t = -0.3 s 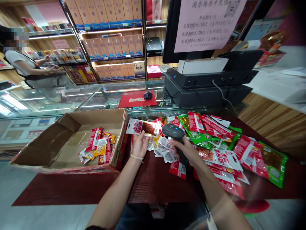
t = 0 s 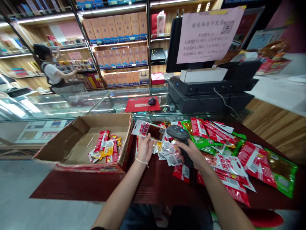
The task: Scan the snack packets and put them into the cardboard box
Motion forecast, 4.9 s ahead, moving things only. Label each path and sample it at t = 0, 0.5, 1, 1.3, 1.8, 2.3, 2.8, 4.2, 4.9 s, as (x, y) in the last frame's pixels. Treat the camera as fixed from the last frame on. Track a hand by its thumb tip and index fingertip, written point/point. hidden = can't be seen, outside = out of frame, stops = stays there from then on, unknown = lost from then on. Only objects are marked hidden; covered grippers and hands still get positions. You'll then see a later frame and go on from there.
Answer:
black barcode scanner: (179, 136) (167, 133) (158, 134) (169, 131) (186, 132) (191, 131) (189, 132) (177, 138) (157, 133)
white and brown snack packet: (149, 131) (108, 125) (100, 151) stops
small pink snack packet: hidden hidden hidden hidden (169, 147) (171, 146) (155, 134) (139, 123) (109, 143)
left hand: (151, 133)/(147, 132) (103, 129)/(100, 123) (98, 136)/(98, 130) (110, 132)/(113, 127) (166, 142)/(168, 138) (171, 151)/(174, 143) (157, 133)/(156, 132) (137, 128)/(132, 124) (101, 136)/(102, 131)
right hand: (176, 141)/(180, 144) (161, 139)/(168, 143) (153, 140)/(158, 142) (164, 137)/(169, 139) (182, 135)/(186, 138) (187, 134)/(189, 135) (186, 136)/(189, 141) (174, 144)/(176, 143) (152, 140)/(158, 141)

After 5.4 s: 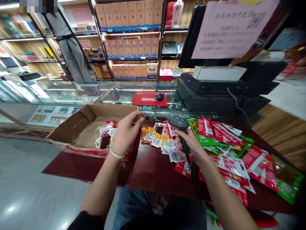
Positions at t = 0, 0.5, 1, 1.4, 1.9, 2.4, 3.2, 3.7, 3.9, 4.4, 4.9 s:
black barcode scanner: (179, 125) (186, 127) (185, 128) (183, 129) (175, 135) (178, 133) (172, 133) (174, 130) (180, 129) (194, 125) (192, 127)
small yellow snack packet: (150, 135) (150, 135) (161, 135) (156, 128) (153, 126) (154, 126) (112, 121) hidden hidden hidden hidden
left hand: (144, 121)/(145, 115) (160, 136)/(158, 130) (160, 138)/(158, 133) (157, 130)/(153, 125) (153, 127)/(152, 126) (154, 127)/(153, 125) (111, 121)/(112, 119) (120, 122)/(122, 119) (143, 124)/(145, 121) (171, 146)/(168, 134) (168, 136)/(165, 136)
right hand: (176, 130)/(178, 132) (182, 131)/(185, 133) (181, 132)/(184, 134) (179, 133)/(183, 135) (173, 141)/(174, 139) (175, 139)/(178, 140) (168, 138)/(173, 143) (170, 134)/(174, 137) (176, 133)/(179, 135) (190, 129)/(193, 133) (188, 130)/(190, 134)

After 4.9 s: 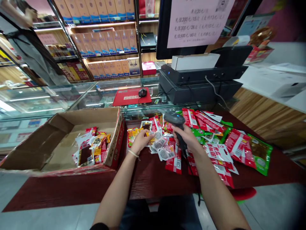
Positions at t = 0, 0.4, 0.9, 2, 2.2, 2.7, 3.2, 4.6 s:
black barcode scanner: (175, 122) (168, 125) (163, 132) (132, 121) (133, 118) (162, 112) (165, 116) (154, 127)
small yellow snack packet: (154, 136) (142, 123) (140, 123) (95, 141) stops
small yellow snack packet: (137, 136) (137, 136) (137, 136) (137, 136) (137, 136) hidden hidden (135, 123)
left hand: (154, 135)/(151, 135) (144, 127)/(142, 123) (143, 126)/(140, 121) (85, 140)/(83, 130) (85, 139)/(89, 133) (136, 131)/(140, 125) (143, 135)/(136, 126) (137, 127)/(135, 121)
right hand: (172, 126)/(175, 130) (165, 132)/(169, 133) (159, 139)/(163, 140) (127, 129)/(134, 129) (129, 125)/(135, 125) (157, 117)/(162, 123) (162, 122)/(167, 128) (150, 135)/(158, 139)

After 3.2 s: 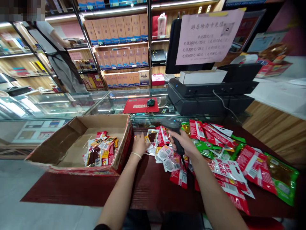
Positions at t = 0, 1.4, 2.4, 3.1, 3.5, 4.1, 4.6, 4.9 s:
black barcode scanner: (172, 127) (160, 136) (149, 126) (168, 115) (176, 114) (172, 113) (174, 113) (177, 112)
small yellow snack packet: hidden (143, 131) (103, 152) stops
white and brown snack packet: (152, 139) (152, 139) (152, 139) (152, 139) (152, 139) (155, 137) (153, 139) (152, 127)
left hand: (149, 143)/(143, 134) (145, 135)/(142, 129) (98, 136)/(97, 129) (148, 135)/(151, 130) (157, 143)/(149, 136) (159, 143)/(153, 133) (153, 136)/(152, 136) (151, 124)/(152, 125)
right hand: (169, 132)/(173, 138) (157, 144)/(164, 148) (144, 132)/(149, 133) (164, 121)/(168, 126) (172, 118)/(175, 123) (168, 118)/(172, 121) (170, 118)/(172, 121) (173, 117)/(175, 121)

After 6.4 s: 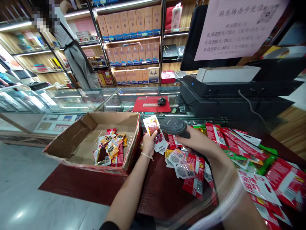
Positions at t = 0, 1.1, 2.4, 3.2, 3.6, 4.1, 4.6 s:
black barcode scanner: (175, 128) (183, 122) (195, 117) (195, 116) (179, 123) (180, 124) (188, 118)
white and brown snack packet: (155, 133) (128, 121) (109, 141) stops
small yellow snack packet: (148, 143) (148, 143) (150, 137) (158, 122) (153, 120) (152, 120) (130, 110)
left hand: (159, 131)/(157, 129) (127, 123)/(126, 119) (152, 144)/(153, 138) (161, 124)/(158, 119) (153, 121)/(150, 120) (151, 121)/(149, 120) (127, 114)/(123, 113)
right hand: (174, 138)/(174, 133) (177, 130)/(184, 132) (189, 124)/(193, 124) (189, 122)/(193, 124) (179, 133)/(180, 127) (178, 133)/(179, 127) (180, 127)/(184, 130)

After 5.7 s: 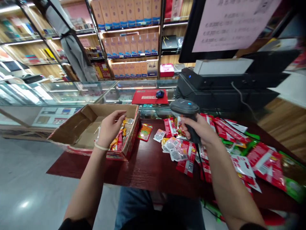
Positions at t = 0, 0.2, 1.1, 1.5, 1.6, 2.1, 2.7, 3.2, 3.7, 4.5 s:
black barcode scanner: (186, 112) (206, 123) (204, 156) (184, 146) (180, 146) (180, 146) (179, 137) (167, 134) (181, 134) (179, 128)
small pink snack packet: (178, 155) (178, 155) (177, 147) (152, 129) (152, 130) (152, 129) (125, 115) hidden hidden hidden
left hand: (125, 117)/(126, 113) (158, 126)/(161, 121) (174, 150)/(172, 149) (153, 131)/(153, 129) (153, 131)/(153, 129) (153, 131)/(152, 130) (119, 117)/(122, 112) (104, 127)/(107, 123) (145, 130)/(148, 124) (149, 136)/(149, 130)
right hand: (180, 119)/(184, 120) (200, 130)/(204, 133) (198, 161)/(200, 162) (180, 154)/(183, 148) (177, 154)/(179, 144) (176, 154)/(177, 149) (172, 144)/(178, 146) (160, 142)/(167, 144) (175, 140)/(179, 142) (175, 134)/(179, 138)

